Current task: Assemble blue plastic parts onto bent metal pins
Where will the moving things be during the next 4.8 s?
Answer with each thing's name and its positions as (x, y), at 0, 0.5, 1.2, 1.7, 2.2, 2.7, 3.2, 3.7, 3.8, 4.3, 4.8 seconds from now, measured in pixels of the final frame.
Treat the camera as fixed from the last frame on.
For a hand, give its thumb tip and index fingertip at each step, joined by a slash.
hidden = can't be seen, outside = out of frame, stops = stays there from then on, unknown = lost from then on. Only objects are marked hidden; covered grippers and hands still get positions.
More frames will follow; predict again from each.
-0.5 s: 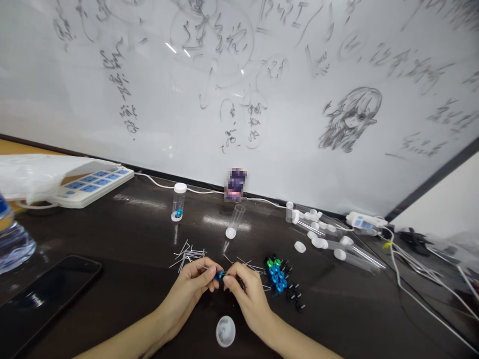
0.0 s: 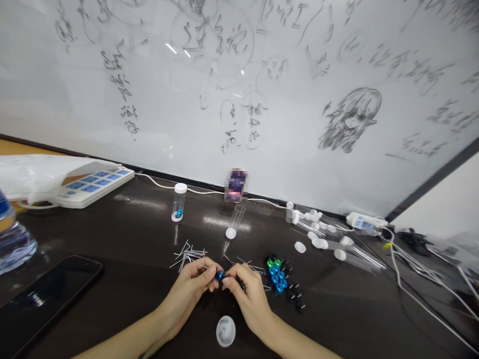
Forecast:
small shiny blue part: (219, 275) (219, 272) (220, 272) (222, 272) (217, 271) (216, 272) (215, 269) (216, 270) (215, 271) (214, 268) (213, 266)
left hand: (218, 266)/(221, 272) (217, 265)/(220, 268) (219, 267)/(222, 271) (220, 268)/(223, 270) (222, 273)/(224, 272) (224, 276)/(224, 272) (222, 273)/(222, 270) (224, 273)/(224, 271) (225, 273)/(224, 272) (222, 271)/(222, 268) (221, 269)/(221, 266)
right hand: (224, 275)/(227, 289) (223, 278)/(226, 280) (226, 271)/(227, 290) (227, 269)/(226, 290) (231, 267)/(226, 293) (236, 264)/(226, 281) (233, 269)/(224, 295) (240, 265)/(229, 282) (239, 265)/(229, 286) (239, 265)/(226, 275) (238, 266)/(223, 272)

